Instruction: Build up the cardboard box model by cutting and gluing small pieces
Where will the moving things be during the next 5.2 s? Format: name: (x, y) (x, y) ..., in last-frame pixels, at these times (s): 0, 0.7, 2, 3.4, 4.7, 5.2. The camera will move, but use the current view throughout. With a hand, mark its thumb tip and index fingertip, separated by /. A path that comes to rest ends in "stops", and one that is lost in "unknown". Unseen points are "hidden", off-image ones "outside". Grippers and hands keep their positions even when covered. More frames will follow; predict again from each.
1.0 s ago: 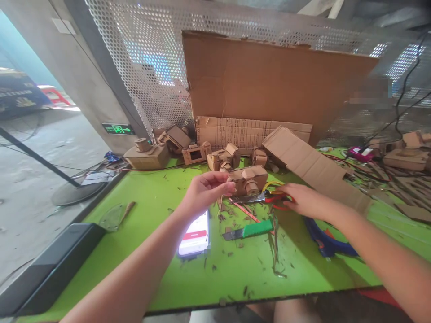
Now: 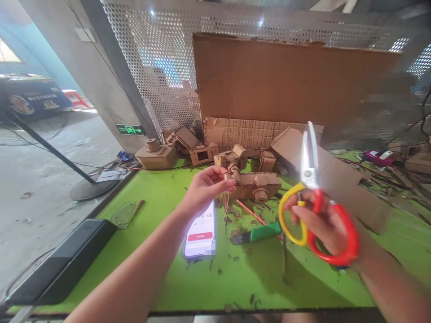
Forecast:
red and yellow scissors: (312, 190) (249, 201) (259, 201) (261, 199) (255, 203) (255, 201)
small rolled cardboard piece: (229, 178) (227, 175) (229, 177) (221, 170) (226, 174) (224, 170)
left hand: (236, 184)/(228, 175) (228, 176)/(224, 178) (230, 175)/(227, 175) (221, 168)/(223, 171) (225, 175)/(225, 174) (225, 174)/(223, 167)
right hand: (293, 207)/(287, 208) (242, 228)/(252, 224) (252, 217)/(263, 220) (253, 213)/(266, 217) (250, 216)/(263, 222) (248, 218)/(260, 214)

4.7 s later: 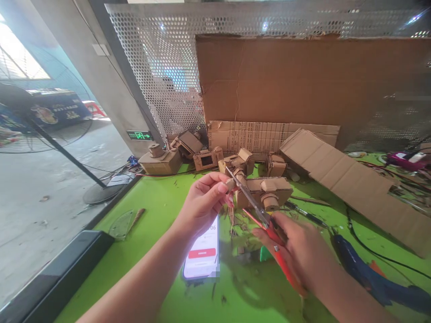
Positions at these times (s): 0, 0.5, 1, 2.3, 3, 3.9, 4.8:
red and yellow scissors: (267, 224) (268, 221) (269, 220) (269, 219) (274, 215) (270, 218) (272, 221)
left hand: (229, 185)/(229, 183) (229, 185)/(227, 175) (230, 183)/(231, 174) (231, 184)/(231, 174) (229, 182)/(229, 174) (229, 182)/(228, 176) (229, 184)/(226, 176)
right hand: (259, 231)/(275, 240) (257, 234)/(270, 228) (256, 228)/(271, 227) (259, 230)/(275, 229) (265, 225)/(276, 227) (261, 226)/(278, 231) (260, 229)/(276, 232)

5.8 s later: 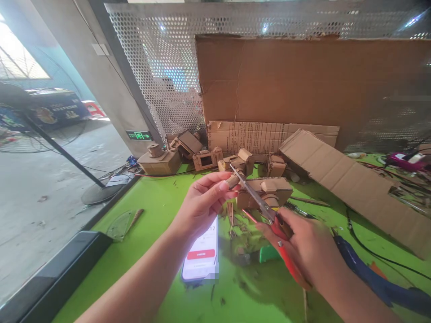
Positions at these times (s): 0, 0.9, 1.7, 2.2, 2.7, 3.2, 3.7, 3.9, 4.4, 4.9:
left hand: (229, 184)/(231, 176) (230, 187)/(227, 178) (231, 184)/(229, 179) (231, 182)/(229, 179) (231, 184)/(229, 180) (230, 184)/(228, 179) (229, 184)/(228, 174) (231, 185)/(229, 173) (235, 186)/(231, 175) (233, 184)/(226, 166)
right hand: (265, 226)/(283, 238) (258, 229)/(279, 231) (265, 227)/(276, 229) (265, 225)/(278, 230) (266, 224)/(280, 231) (264, 228)/(281, 238) (260, 230)/(275, 229) (263, 228)/(274, 228) (270, 222)/(282, 231) (266, 228)/(280, 229)

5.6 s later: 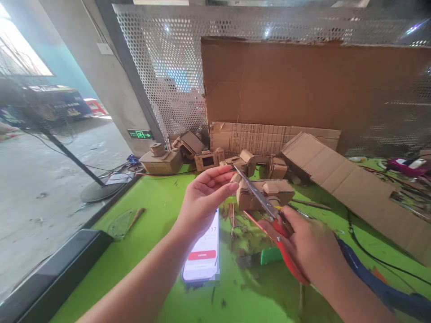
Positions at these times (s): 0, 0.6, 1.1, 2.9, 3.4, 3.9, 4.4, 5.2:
red and yellow scissors: (277, 219) (275, 218) (273, 217) (370, 217) (325, 201) (330, 205) stops
small rolled cardboard piece: (236, 179) (234, 178) (237, 183) (231, 184) (224, 183) (230, 201) (236, 220) (244, 229)
green utility knife: (263, 257) (263, 257) (263, 257) (263, 257) (263, 257) (267, 257) (260, 265) (271, 272)
left hand: (239, 186)/(230, 169) (239, 186)/(229, 168) (241, 190)/(233, 174) (236, 190)/(231, 181) (230, 190)/(224, 181) (245, 227)/(248, 229) (240, 225)/(244, 226) (243, 235)/(246, 236)
right hand: (275, 228)/(283, 231) (270, 228)/(280, 230) (269, 228)/(276, 225) (367, 227)/(379, 228) (331, 206)/(331, 201) (282, 265)/(277, 258) (261, 263)/(267, 263) (262, 241)/(258, 236)

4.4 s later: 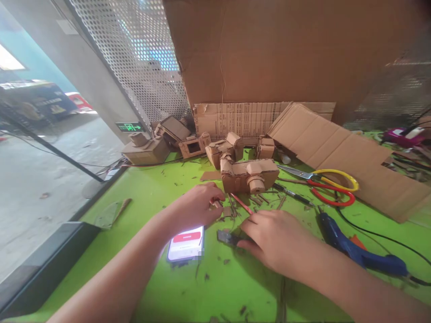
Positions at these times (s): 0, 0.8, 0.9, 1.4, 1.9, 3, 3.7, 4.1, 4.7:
small rolled cardboard piece: (220, 203) (228, 211) (231, 212) (239, 204) (243, 198) stops
green utility knife: (241, 242) (247, 249) stops
left hand: (223, 208)/(228, 208) (226, 217)/(229, 218) (229, 217)/(235, 217) (239, 208)/(240, 206) (243, 203)/(244, 202) (240, 204)/(244, 194) (239, 210)/(237, 194) (240, 208)/(244, 188) (242, 210)/(246, 187)
right hand: (243, 241)/(250, 240) (245, 220)/(242, 216) (245, 220)/(244, 221) (249, 210)/(247, 213) (250, 202)/(247, 198) (247, 212)/(239, 195) (242, 213)/(250, 203) (252, 208)/(254, 211) (250, 210)/(240, 191)

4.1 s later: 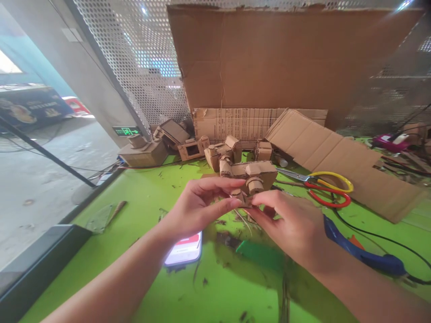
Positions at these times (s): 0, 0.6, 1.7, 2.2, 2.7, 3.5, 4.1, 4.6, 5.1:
small rolled cardboard piece: (238, 196) (241, 197) (249, 195) (247, 204) (245, 205) (241, 194) (242, 194) (243, 196) (239, 189)
left hand: (240, 206)/(244, 186) (243, 208)/(246, 186) (238, 207)/(248, 187) (241, 210)/(250, 208) (240, 201)/(254, 201) (244, 211)/(243, 189) (245, 214)/(242, 190) (246, 213)/(244, 192) (238, 191)/(241, 190)
right hand: (252, 206)/(255, 209) (250, 209)/(241, 189) (252, 208)/(247, 187) (253, 213)/(244, 196) (256, 209)/(244, 196) (251, 209)/(245, 189) (250, 206)/(246, 195) (253, 204)/(244, 194) (254, 203)/(242, 187)

